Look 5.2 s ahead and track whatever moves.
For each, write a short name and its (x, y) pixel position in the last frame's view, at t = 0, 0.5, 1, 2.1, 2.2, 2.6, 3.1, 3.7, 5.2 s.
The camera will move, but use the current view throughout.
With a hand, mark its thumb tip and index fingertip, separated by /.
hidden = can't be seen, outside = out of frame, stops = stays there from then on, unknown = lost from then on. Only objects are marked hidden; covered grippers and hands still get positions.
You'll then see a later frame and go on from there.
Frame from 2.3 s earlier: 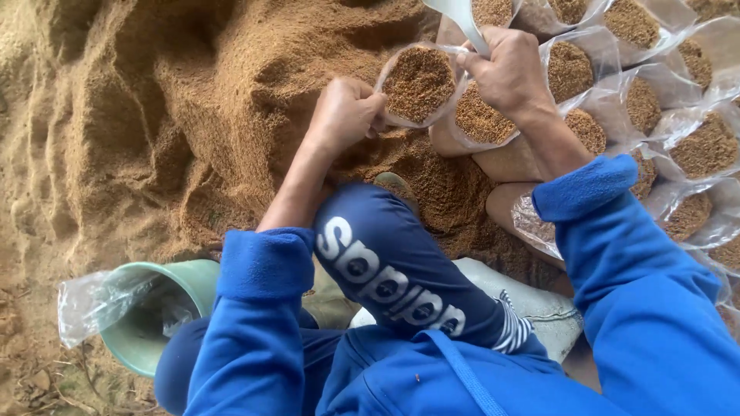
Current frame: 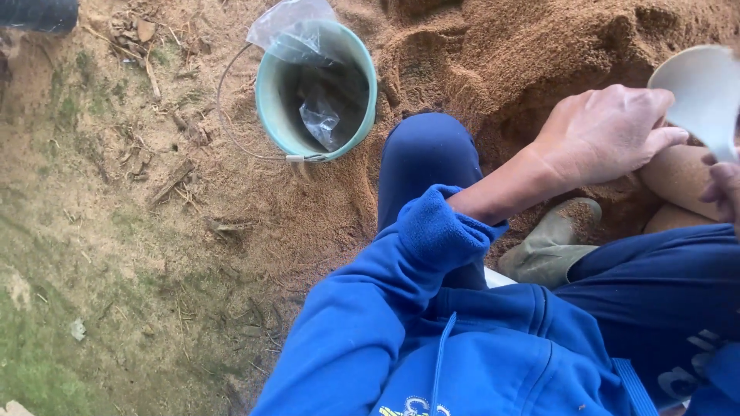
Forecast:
white plastic scoop: (702, 95) (587, 100) (503, 138) (457, 138) (458, 138) (462, 122) (544, 50) (572, 87) (556, 91)
clear plastic bag: (319, 120) (319, 120) (319, 120) (319, 120) (320, 69) (297, 13) outside (641, 120) (597, 172)
left hand: (680, 133)/(648, 132) (570, 107)/(549, 114) (428, 67)/(419, 77) (337, 114)/(333, 96) (340, 116)/(333, 105) (296, 67)/(298, 70) (463, 98)/(466, 89) (537, 140)/(512, 144) (519, 135)/(522, 129)
right hand: (720, 165)/(708, 162) (612, 151)/(618, 159) (536, 167)/(534, 172) (485, 157)/(488, 159) (485, 157)/(488, 158) (488, 144)/(491, 147) (538, 109)/(531, 104) (533, 137)/(546, 124) (534, 151)/(543, 147)

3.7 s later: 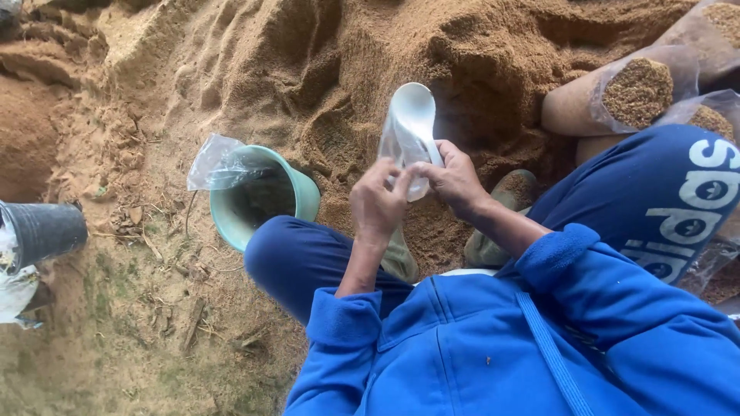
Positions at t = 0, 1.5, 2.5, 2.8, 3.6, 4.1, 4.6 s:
white plastic scoop: (416, 116) (418, 118) (446, 132) (442, 130) (509, 133) (491, 136) (472, 120)
clear plastic bag: (401, 156) (434, 177) (436, 181) (441, 183) (436, 179) stops
left hand: (415, 168)/(403, 179) (413, 164)/(414, 158) (402, 165)/(404, 164) (411, 165)/(413, 170) (397, 186)/(415, 166) (396, 181)/(410, 163) (395, 181)/(409, 158)
right hand: (413, 166)/(421, 148) (435, 168)/(440, 160) (463, 163)/(462, 154) (461, 167)/(461, 157) (517, 153)/(523, 150) (491, 142)/(491, 139) (485, 137)/(485, 136)

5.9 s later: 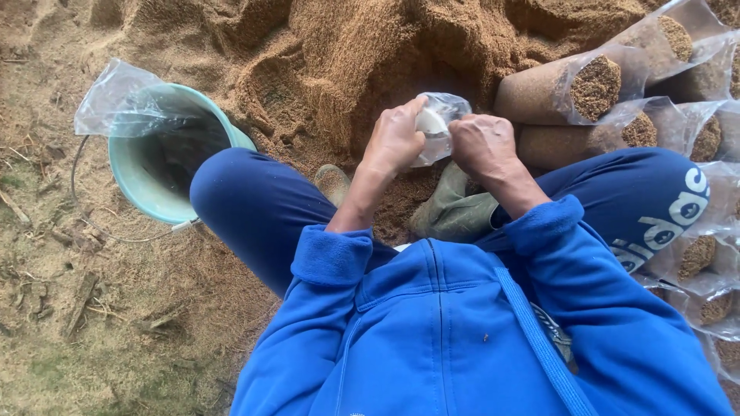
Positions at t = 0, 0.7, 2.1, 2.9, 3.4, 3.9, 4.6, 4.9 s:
white plastic scoop: (431, 121) (428, 116) (463, 101) (450, 84) (470, 73) (438, 113) (472, 76) (471, 108)
clear plastic bag: (437, 129) (421, 115) (427, 111) (435, 128) (433, 127) (432, 125) (421, 117) (420, 119)
left hand: (412, 135)/(423, 101) (395, 115)/(398, 97) (391, 112)/(401, 85) (405, 133)/(410, 101) (406, 128)/(410, 93) (402, 125)/(407, 90) (388, 119)/(391, 99) (391, 114)/(393, 102)
right hand: (459, 131)/(459, 138) (470, 128)/(465, 122) (466, 107)/(458, 107) (470, 107)/(468, 100) (502, 105)/(494, 90) (472, 142)/(466, 129) (514, 112)/(506, 101) (496, 127)/(487, 121)

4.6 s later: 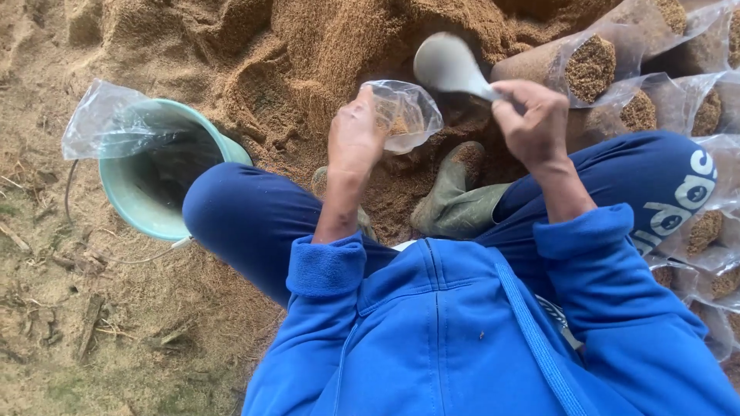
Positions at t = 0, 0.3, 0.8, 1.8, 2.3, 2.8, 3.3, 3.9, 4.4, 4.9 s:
white plastic scoop: (451, 67) (453, 94) (451, 98) (425, 65) (449, 53) (418, 103) (440, 67) (404, 164) (409, 88) (388, 118)
clear plastic bag: (404, 116) (402, 118) (399, 112) (412, 115) (415, 116) (411, 115) (407, 104) (380, 80) (356, 59) (354, 59)
left hand: (369, 122)/(370, 99) (371, 117)/(372, 103) (361, 118)/(370, 106) (376, 131)/(382, 97) (376, 126)/(383, 90) (377, 119)/(381, 86) (366, 119)/(375, 88) (339, 102)/(331, 58) (320, 85)/(310, 43) (318, 81)/(308, 40)
right hand: (499, 100)/(489, 89) (481, 112)/(471, 106) (467, 112)/(462, 115) (454, 92)/(449, 79) (494, 86)/(484, 65) (463, 126)/(451, 114) (489, 94)/(481, 87) (425, 159)/(427, 161) (426, 102)/(429, 107) (388, 122)/(392, 128)

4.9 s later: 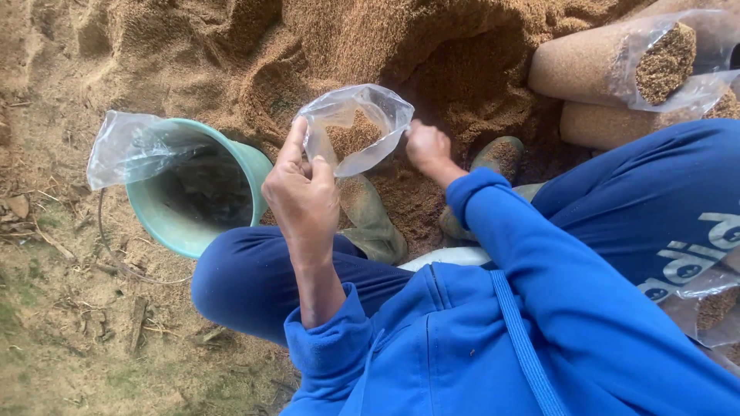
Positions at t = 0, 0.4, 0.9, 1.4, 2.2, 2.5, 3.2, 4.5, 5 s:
white plastic scoop: (406, 127) (419, 101) (419, 102) (438, 104) (468, 106) (472, 103) (476, 83) (494, 94) (480, 82)
clear plastic bag: (356, 129) (361, 138) (369, 146) (403, 150) (427, 145) (425, 138) (420, 136) (416, 130) (422, 131)
left hand: (314, 163)/(298, 114) (321, 169)/(306, 118) (326, 177)/(314, 128) (356, 181)/(354, 131) (389, 172)/(398, 143) (397, 165)/(390, 129) (394, 161)/(387, 117) (384, 172)/(386, 130) (392, 168)/(391, 128)
right hand: (406, 132)/(411, 137) (440, 122)/(441, 127) (440, 110)/(442, 113) (448, 141)/(454, 143) (467, 108)/(470, 105) (480, 112)/(481, 102) (509, 119)/(512, 105) (509, 116)/(527, 108) (485, 97)/(485, 87)

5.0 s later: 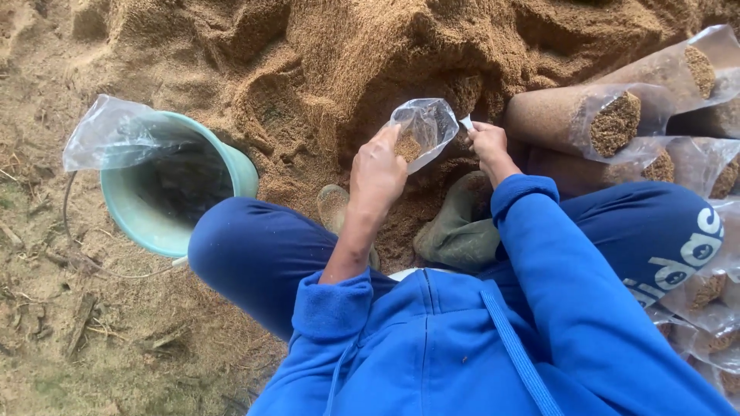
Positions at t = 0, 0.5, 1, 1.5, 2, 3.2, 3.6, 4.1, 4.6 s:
white plastic scoop: (466, 118) (471, 79) (458, 104) (417, 122) (412, 150) (403, 152) (386, 132) (392, 136) (395, 136)
clear plastic bag: (422, 133) (421, 139) (417, 135) (415, 139) (414, 139) (408, 149) (393, 153) (398, 168) (399, 156)
left hand: (393, 160)/(396, 128) (399, 158)/(392, 128) (393, 156)/(390, 124) (382, 154)/(394, 139) (378, 152)/(391, 143) (372, 150)/(372, 112) (374, 171)/(350, 123) (362, 151)/(343, 91) (367, 163)/(367, 99)
right hand: (469, 130)/(470, 123) (497, 114)/(494, 102) (494, 134)/(485, 125) (466, 144)/(455, 139) (440, 155)/(442, 153) (436, 162)/(445, 156) (425, 130)/(428, 126) (431, 155)/(431, 150) (426, 146)/(427, 143)

